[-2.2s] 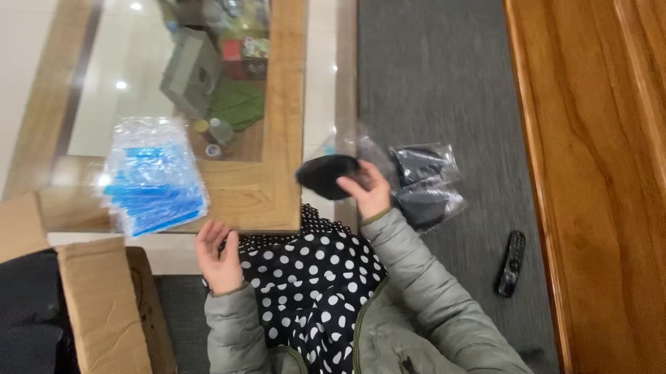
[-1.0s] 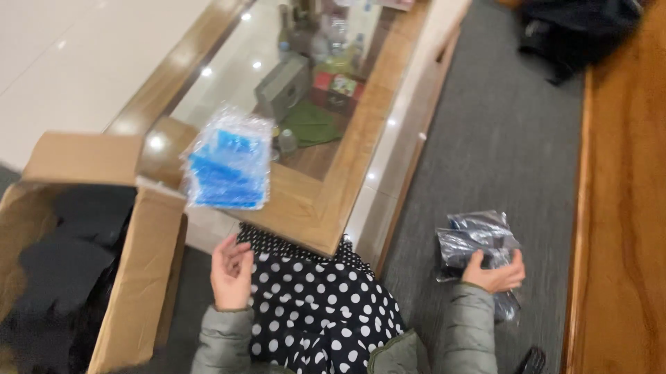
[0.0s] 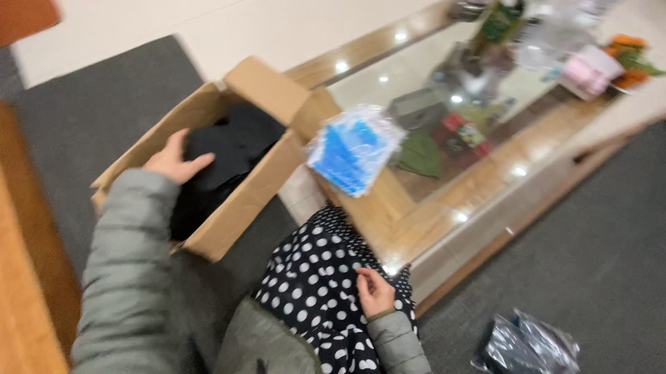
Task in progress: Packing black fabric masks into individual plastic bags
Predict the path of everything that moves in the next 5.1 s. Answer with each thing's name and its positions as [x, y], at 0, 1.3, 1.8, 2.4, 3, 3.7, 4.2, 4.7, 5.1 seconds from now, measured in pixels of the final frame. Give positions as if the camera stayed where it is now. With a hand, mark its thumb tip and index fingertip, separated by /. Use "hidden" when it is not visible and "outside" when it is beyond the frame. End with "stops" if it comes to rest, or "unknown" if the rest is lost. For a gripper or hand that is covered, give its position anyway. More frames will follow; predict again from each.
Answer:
stack of black fabric masks: [211, 151] [334, 191] [411, 237] [404, 239] [381, 238] [368, 237] stops
left hand: [212, 155]/[185, 131] [323, 202]/[328, 181] [400, 239]/[410, 220] [381, 243]/[402, 229] [392, 262]/[395, 254] [380, 249]/[373, 252] [381, 252]/[378, 244] [381, 251]/[376, 248] [384, 253]/[378, 252]
right hand: [360, 276]/[356, 271] [378, 258]/[399, 231] [406, 241]/[420, 228] [405, 249]/[416, 234] [394, 254]/[406, 242] [390, 259]/[411, 239] [396, 260]/[404, 249] [401, 260]/[410, 244] [399, 259]/[409, 243]

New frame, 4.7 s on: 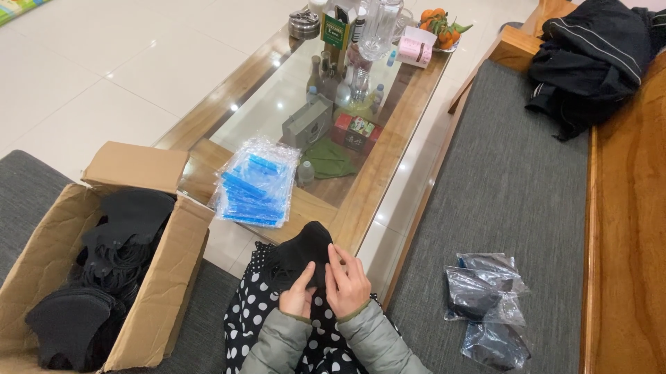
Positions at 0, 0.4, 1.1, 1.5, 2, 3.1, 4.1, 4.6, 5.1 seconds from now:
stack of black fabric masks: [299, 257] [300, 258] [300, 257] [301, 258] [303, 256] [284, 263] [296, 268] stops
left hand: [314, 264]/[312, 263] [316, 265]/[315, 266] [315, 266]/[312, 264] [320, 269]/[315, 256] [316, 273]/[308, 256] [302, 272]/[284, 257] [305, 279]/[299, 262] [306, 280]/[300, 267] [303, 280]/[299, 269]
right hand: [330, 264]/[329, 246] [329, 264]/[330, 245] [323, 270]/[332, 246] [326, 266]/[327, 259] [328, 256]/[328, 254] [344, 236]/[355, 223] [324, 250]/[326, 237] [311, 254]/[310, 233] [304, 261]/[313, 259]

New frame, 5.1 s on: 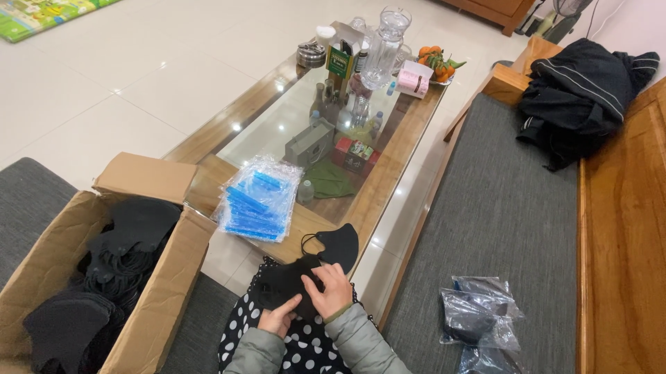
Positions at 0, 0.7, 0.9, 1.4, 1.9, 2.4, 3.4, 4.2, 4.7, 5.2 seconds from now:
stack of black fabric masks: [290, 288] [281, 284] [277, 281] [280, 280] [300, 280] [327, 260] [292, 295] [282, 285] stops
black fabric mask: hidden [324, 255] [338, 247] [338, 245] [334, 239] [334, 239] [334, 239] [334, 239] hidden hidden
left hand: [300, 296]/[296, 286] [294, 294]/[280, 280] [287, 293]/[280, 280] [291, 291]/[286, 280] [302, 295]/[307, 290] [324, 272]/[334, 263] [304, 313]/[307, 291] [295, 303]/[290, 286] [299, 294]/[290, 280] [287, 298]/[289, 294]
right hand: [303, 276]/[311, 274] [335, 266]/[335, 261] [346, 255]/[347, 255] [356, 255]/[369, 251] [394, 319]/[404, 306] [391, 320]/[399, 310] [320, 280]/[321, 270] [295, 308]/[302, 300] [348, 264]/[348, 266] [349, 257]/[360, 247]

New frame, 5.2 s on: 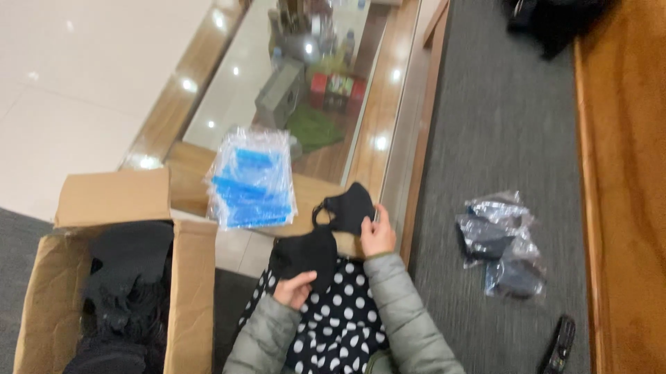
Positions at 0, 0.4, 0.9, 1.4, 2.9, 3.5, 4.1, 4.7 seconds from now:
left hand: [315, 274]/[315, 269] [310, 269]/[310, 265] [316, 267]/[318, 255] [323, 269]/[323, 252] [328, 273]/[326, 255] [317, 263]/[316, 249] [307, 262]/[304, 249] [308, 263]/[303, 249]
right hand: [368, 219]/[375, 204] [367, 226]/[373, 208] [359, 228]/[356, 220] [328, 241]/[328, 224] [334, 238]/[328, 237] [325, 266]/[327, 256] [359, 230]/[359, 229] [364, 233]/[373, 218]

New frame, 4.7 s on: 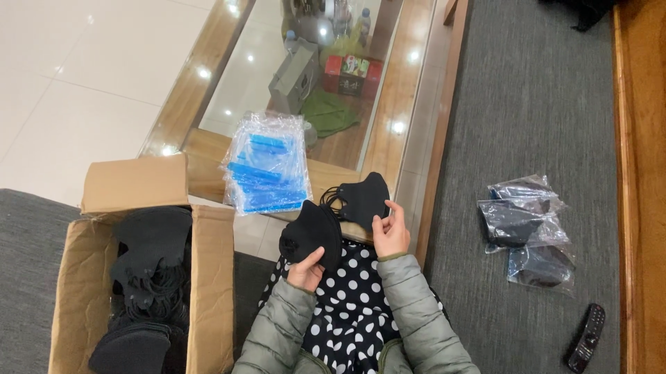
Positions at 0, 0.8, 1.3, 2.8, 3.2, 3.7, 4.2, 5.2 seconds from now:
stack of black fabric masks: [310, 235] [314, 235] [325, 246] [307, 241] [309, 240] [310, 240] [318, 245] [321, 251]
left hand: [321, 248]/[317, 234] [324, 248]/[322, 232] [342, 259]/[336, 238] [318, 248]/[317, 238] [319, 249]/[320, 236] [319, 247]/[320, 235] [328, 251]/[325, 233] [339, 255]/[335, 238]
right hand: [378, 218]/[387, 203] [375, 220]/[369, 215] [351, 228]/[351, 213] [375, 218]/[376, 213] [377, 220]/[387, 204] [373, 220]/[377, 211] [363, 221]/[359, 217] [336, 240]/[341, 241]

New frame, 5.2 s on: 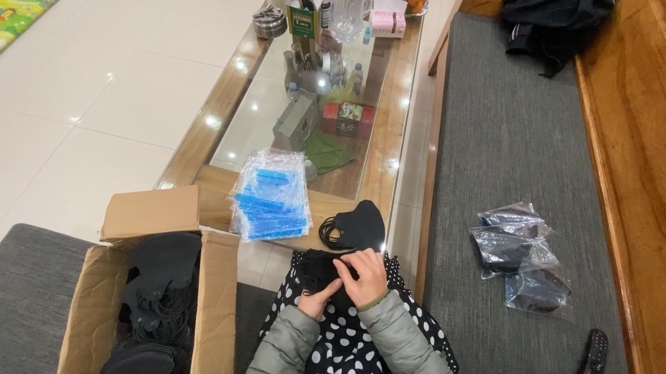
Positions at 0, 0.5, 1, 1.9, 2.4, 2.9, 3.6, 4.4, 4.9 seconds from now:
stack of black fabric masks: [322, 274] [316, 263] [311, 264] [311, 264] [312, 263] [319, 268] [321, 272] [309, 265] [312, 267]
black fabric mask: hidden hidden [346, 229] [358, 226] [359, 225] [359, 223] [359, 223] hidden hidden
left hand: [339, 280]/[335, 264] [328, 275]/[329, 270] [323, 272]/[315, 256] [322, 272]/[313, 257] [319, 272]/[314, 255] [333, 276]/[326, 256] [337, 281]/[329, 260] [323, 271]/[314, 258] [323, 275]/[315, 261]
right hand: [335, 261]/[340, 263] [334, 276]/[332, 269] [363, 247]/[366, 240] [368, 245]/[371, 231] [368, 246]/[369, 234] [344, 249]/[345, 236] [333, 259]/[339, 260] [368, 242]/[369, 240] [374, 243]/[386, 227]

